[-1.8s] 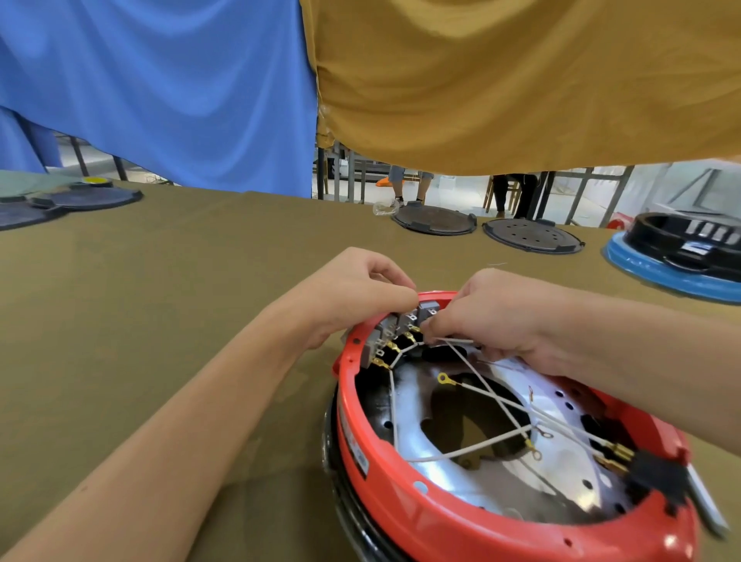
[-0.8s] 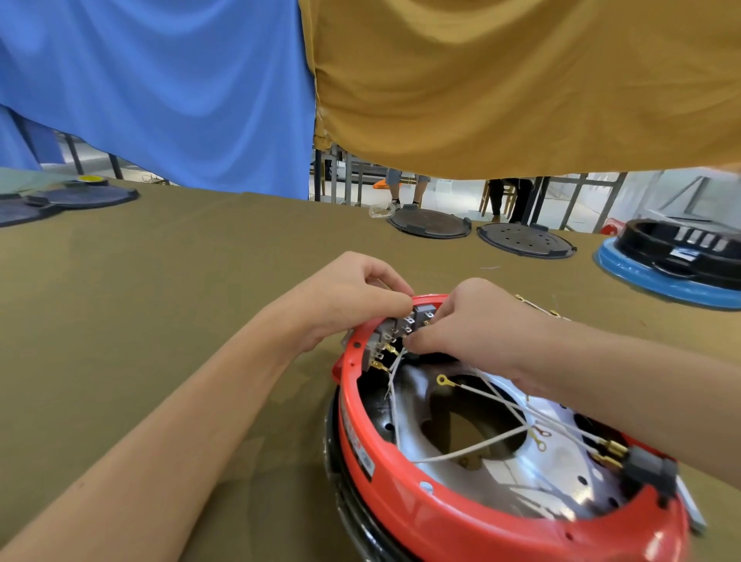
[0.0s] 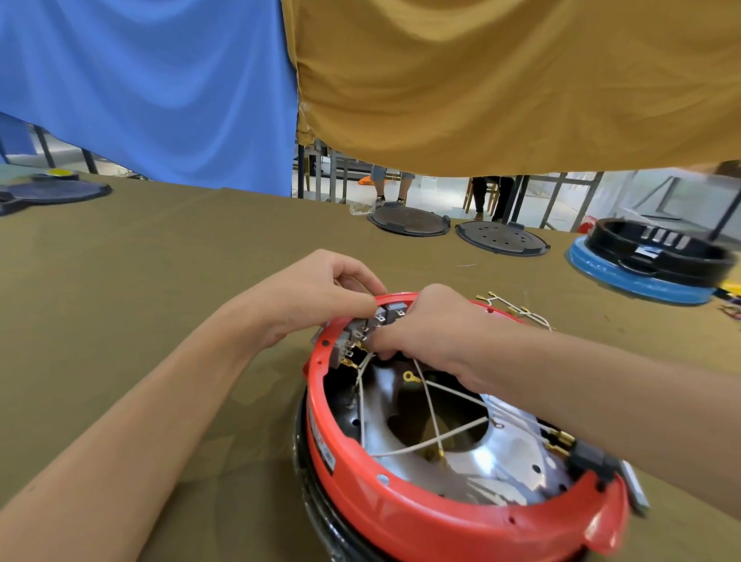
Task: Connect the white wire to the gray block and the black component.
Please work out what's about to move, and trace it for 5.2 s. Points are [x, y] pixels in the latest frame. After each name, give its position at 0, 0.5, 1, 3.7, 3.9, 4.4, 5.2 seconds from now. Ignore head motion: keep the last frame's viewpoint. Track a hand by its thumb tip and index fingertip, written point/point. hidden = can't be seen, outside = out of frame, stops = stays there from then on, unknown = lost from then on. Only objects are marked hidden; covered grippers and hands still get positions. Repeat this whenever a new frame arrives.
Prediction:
round red and black appliance housing: [457, 440] [438, 434] [421, 401] [417, 414] [418, 418] [416, 416] [433, 382]
long white wire with brass terminals: hidden [434, 314] [461, 290] hidden hidden hidden hidden
left hand: [370, 307]/[388, 301] [368, 309]/[385, 295] [400, 285]/[404, 274] [487, 398]/[501, 394] [489, 398]/[501, 399] [483, 399]/[491, 405] [403, 432]/[394, 401]
right hand: [369, 345]/[379, 351] [423, 291]/[429, 304] [436, 287]/[436, 301] [454, 324]/[450, 330] [454, 323]/[445, 330] [454, 322]/[445, 329] [458, 303]/[460, 314]

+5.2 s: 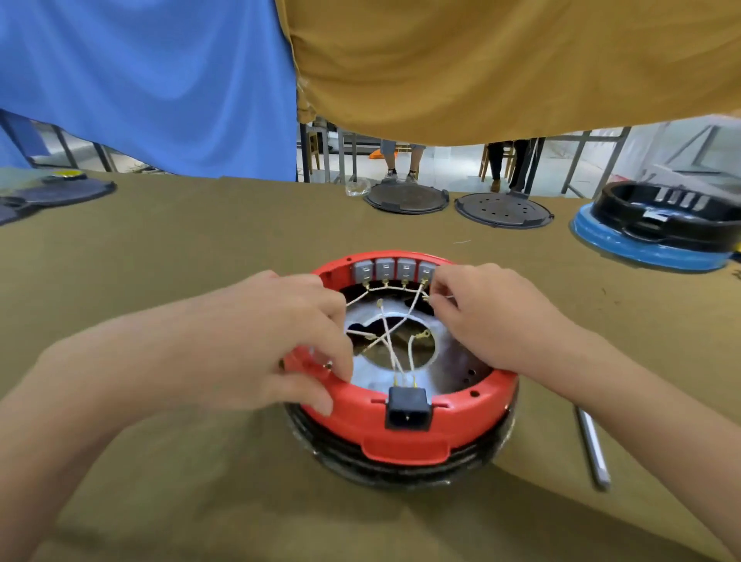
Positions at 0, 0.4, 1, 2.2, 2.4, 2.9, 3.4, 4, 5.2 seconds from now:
round red and black appliance housing: [399, 365] [430, 350] [448, 328] [453, 332] [454, 331] [455, 329] [454, 329] [455, 330] [450, 325]
long white wire with brass terminals: hidden [450, 286] [405, 277] [400, 279] [401, 279] [405, 278] [405, 279] [397, 267] [425, 242]
left hand: [355, 416]/[354, 386] [369, 306]/[367, 269] [379, 272]/[377, 237] [375, 273]/[382, 238] [375, 273]/[382, 237] [372, 276]/[383, 237] [372, 272]/[380, 236] [371, 275]/[378, 236] [389, 265]/[384, 258]
right hand: [432, 286]/[437, 296] [432, 304]/[422, 309] [381, 299]/[393, 300] [394, 294]/[402, 302] [390, 296]/[399, 303] [390, 298]/[398, 303] [393, 297]/[399, 303] [381, 284]/[381, 289] [390, 262]/[394, 271]

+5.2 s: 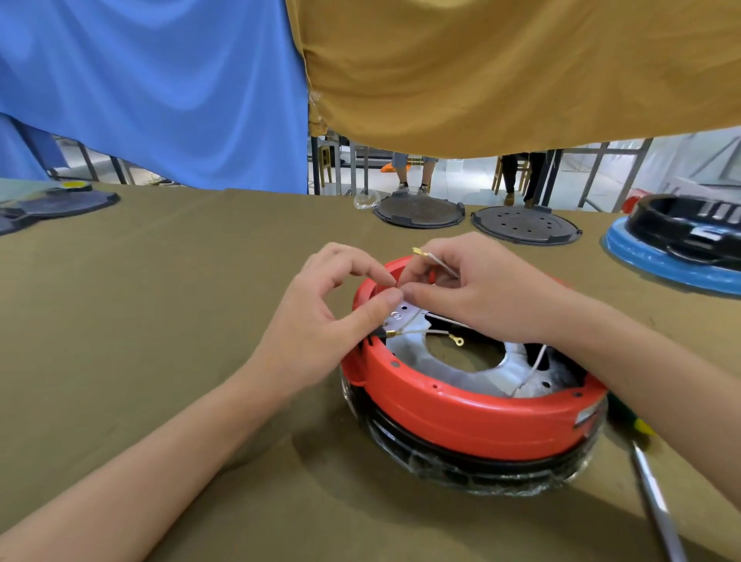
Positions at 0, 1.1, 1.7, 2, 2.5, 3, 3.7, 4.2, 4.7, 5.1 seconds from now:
long white wire with brass terminals: [442, 264] [366, 233] [363, 240] [364, 241] [367, 244] [363, 240] stops
short white wire with brass terminals: hidden [398, 299] [396, 306] [391, 319] [388, 328] [396, 323] [408, 317] hidden hidden hidden
left hand: [398, 293]/[392, 283] [363, 283]/[367, 254] [365, 289]/[365, 255] [364, 291]/[366, 257] [369, 291]/[373, 257] [364, 289]/[371, 254] [369, 294]/[372, 259] [380, 307]/[374, 258] [375, 307]/[373, 257] [372, 306]/[371, 258]
right hand: [399, 288]/[404, 299] [404, 296]/[395, 307] [399, 313]/[395, 309] [396, 319]/[390, 325] [392, 326]/[389, 332] [390, 315]/[379, 321] [417, 298]/[415, 299] [388, 334]/[400, 339] [403, 328]/[408, 337] [403, 329]/[407, 339]

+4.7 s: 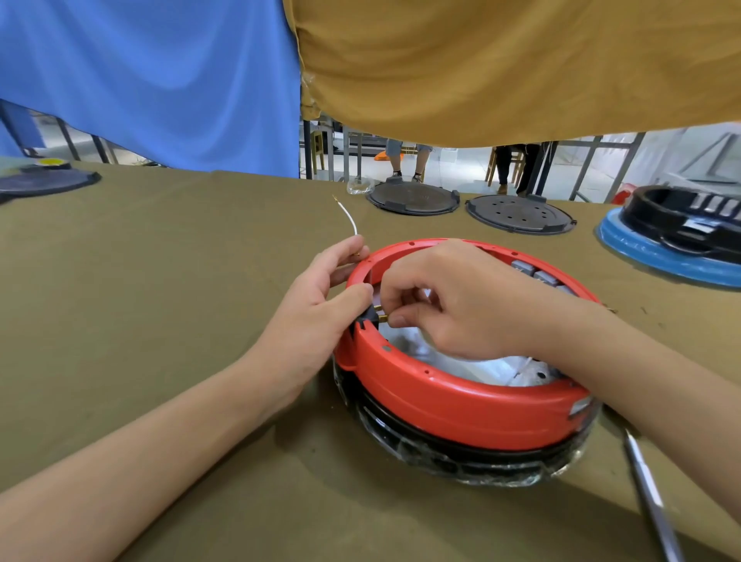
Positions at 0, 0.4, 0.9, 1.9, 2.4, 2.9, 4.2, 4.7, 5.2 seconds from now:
round red and black appliance housing: [468, 359] [467, 359] [459, 351] [467, 389] [467, 389] [413, 410] [441, 420] [445, 423] [453, 426]
long white wire with brass terminals: [353, 224] [353, 223] [355, 222] [423, 247] [472, 252] [531, 266] [483, 307] [473, 325] [469, 336]
left hand: [368, 291]/[366, 240] [365, 291]/[364, 241] [368, 289]/[364, 240] [368, 277]/[402, 255] [396, 225]/[413, 209] [313, 301]/[318, 263] [362, 284]/[379, 275] [355, 298]/[393, 274] [358, 294]/[393, 274]
right hand: [396, 314]/[401, 323] [397, 314]/[400, 325] [467, 267]/[468, 277] [570, 325]/[569, 307] [473, 251]/[458, 254] [494, 228]/[481, 221] [431, 272]/[432, 274] [431, 301]/[432, 302] [418, 291]/[413, 306]

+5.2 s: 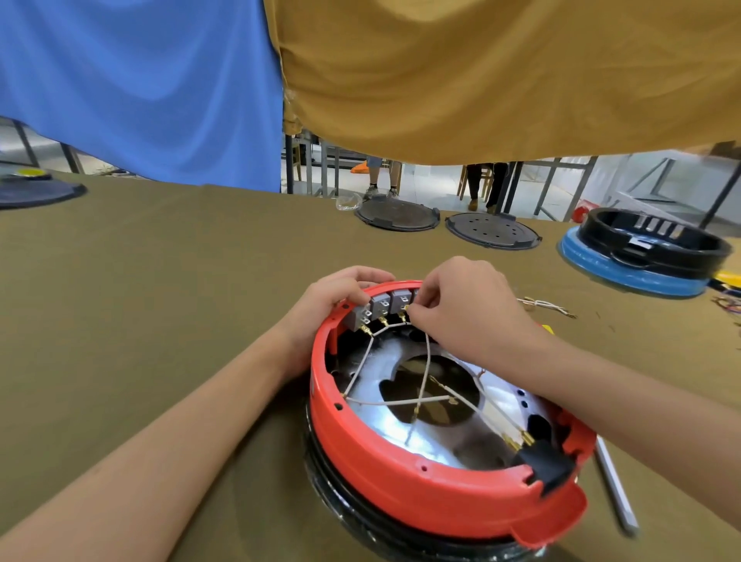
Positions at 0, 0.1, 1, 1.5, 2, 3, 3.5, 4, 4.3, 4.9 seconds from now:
round red and black appliance housing: [449, 415] [450, 414] [456, 420] [462, 419] [471, 425] [474, 426] [453, 420] [407, 400] [419, 386] [431, 385]
long white wire with brass terminals: [458, 338] [456, 340] [443, 357] [446, 355] [453, 349] [477, 347] [475, 344] [473, 341] [482, 345] [472, 342]
left hand: [365, 304]/[392, 287] [365, 304]/[392, 287] [369, 308]/[395, 290] [371, 310]/[398, 292] [375, 314]/[395, 297] [380, 315]/[406, 294] [369, 326]/[377, 302] [335, 306]/[340, 297] [354, 279]/[353, 276] [358, 294]/[370, 287]
right hand: [417, 301]/[412, 314] [415, 298]/[415, 312] [406, 310]/[422, 324] [409, 321]/[421, 326] [410, 322]/[425, 314] [445, 313]/[446, 318] [441, 274]/[436, 276] [431, 374]/[423, 364] [432, 365]/[429, 375] [432, 369]/[417, 369]

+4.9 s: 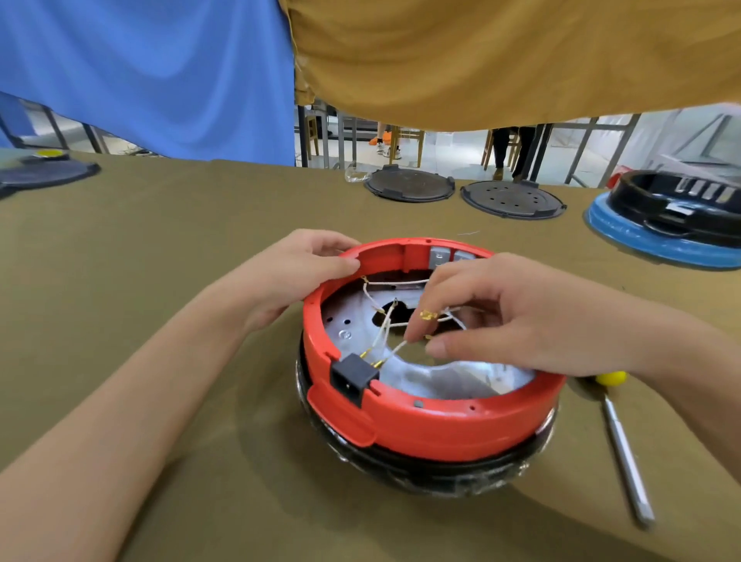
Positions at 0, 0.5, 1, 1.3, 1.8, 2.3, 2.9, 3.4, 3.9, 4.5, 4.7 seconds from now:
round red and black appliance housing: [431, 363] [444, 365] [403, 346] [384, 331] [385, 330] [392, 328] [412, 331] [421, 337] stops
long white wire with brass terminals: [453, 317] [423, 332] [560, 286] [607, 334] [577, 404] stops
slim silver metal tool: [626, 459] [626, 459] [626, 459] [626, 459] [626, 459] [675, 486] [454, 303] [406, 315] [398, 322] [353, 331] [338, 334]
left hand: [355, 268]/[368, 260] [351, 283]/[372, 260] [340, 261]/[350, 242] [328, 259]/[335, 239] [315, 267]/[342, 241] [314, 281]/[321, 264] [331, 263]/[359, 267] [330, 272]/[331, 306] [327, 268]/[341, 298] [323, 269]/[329, 300] [324, 268]/[327, 304]
right hand: [423, 347]/[407, 346] [387, 355]/[388, 358] [532, 248]/[496, 237] [550, 296]/[560, 288] [593, 328]/[572, 332] [623, 419]/[634, 445] [393, 300]/[391, 306] [366, 308]/[367, 320] [356, 307]/[366, 317] [344, 317]/[352, 311] [300, 332]/[357, 322]

